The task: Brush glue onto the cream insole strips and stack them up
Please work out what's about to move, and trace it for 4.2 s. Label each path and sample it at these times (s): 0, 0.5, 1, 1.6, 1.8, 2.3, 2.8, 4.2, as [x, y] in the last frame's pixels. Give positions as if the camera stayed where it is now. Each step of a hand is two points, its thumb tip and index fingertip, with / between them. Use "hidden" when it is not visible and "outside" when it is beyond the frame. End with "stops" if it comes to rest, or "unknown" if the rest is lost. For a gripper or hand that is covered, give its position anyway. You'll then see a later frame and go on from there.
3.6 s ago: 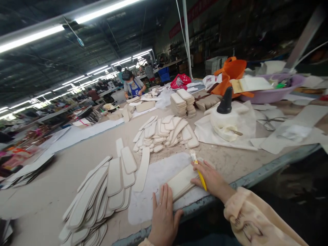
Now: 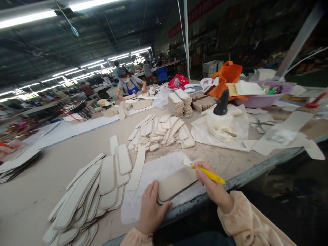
yellow-handled glue brush: [198, 171] [188, 176] [187, 172] [191, 188] [176, 204] [193, 175] [190, 177] [188, 181]

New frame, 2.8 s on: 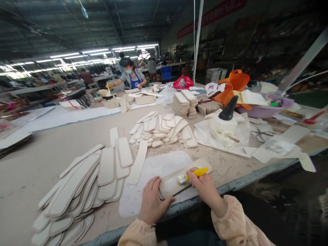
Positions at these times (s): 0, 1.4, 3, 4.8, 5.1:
yellow-handled glue brush: [194, 175] [193, 179] [192, 182] [225, 170] [227, 169]
left hand: [170, 198]/[161, 180] [169, 195]/[162, 181] [168, 194]/[162, 181] [139, 179]/[137, 175] [133, 174]/[135, 177]
right hand: [186, 173]/[186, 181] [192, 173]/[194, 184] [188, 180]/[183, 181] [222, 165]/[214, 162] [220, 163]/[214, 159]

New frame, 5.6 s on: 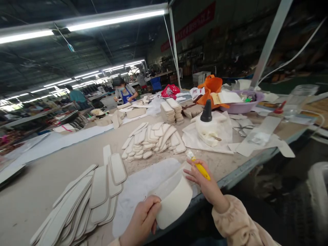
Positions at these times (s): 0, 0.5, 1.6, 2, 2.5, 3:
yellow-handled glue brush: [199, 166] [202, 164] [191, 163] [191, 163] [191, 163] [171, 186]
thin cream insole strip: [175, 202] [174, 188] [172, 184] [172, 185] [171, 185] [175, 183]
left hand: [159, 203]/[160, 213] [156, 188]/[157, 193] [157, 191]/[154, 192] stops
right hand: [195, 167]/[195, 165] [192, 165]/[198, 161] [186, 165]/[187, 160] [187, 165]/[187, 161] [188, 165]/[187, 161] [166, 199]/[167, 187]

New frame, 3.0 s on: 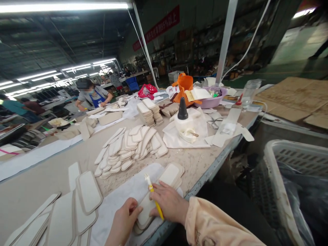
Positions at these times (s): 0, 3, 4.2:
yellow-handled glue brush: [155, 198] [189, 167] [162, 177]
thin cream insole strip: [159, 193] [180, 225] [170, 218]
beige insole backing: [160, 195] [180, 227] [170, 220]
left hand: [139, 207]/[137, 209] outside outside/[174, 243]
right hand: [150, 216]/[151, 200] [180, 177]/[185, 169] [157, 187]/[159, 178]

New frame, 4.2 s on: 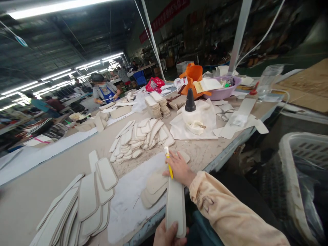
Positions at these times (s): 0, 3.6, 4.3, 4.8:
yellow-handled glue brush: [169, 164] hidden [178, 217] hidden
thin cream insole strip: [176, 197] outside hidden hidden
beige insole backing: [176, 199] outside hidden hidden
left hand: [178, 221]/[179, 218] outside/[68, 244] unknown

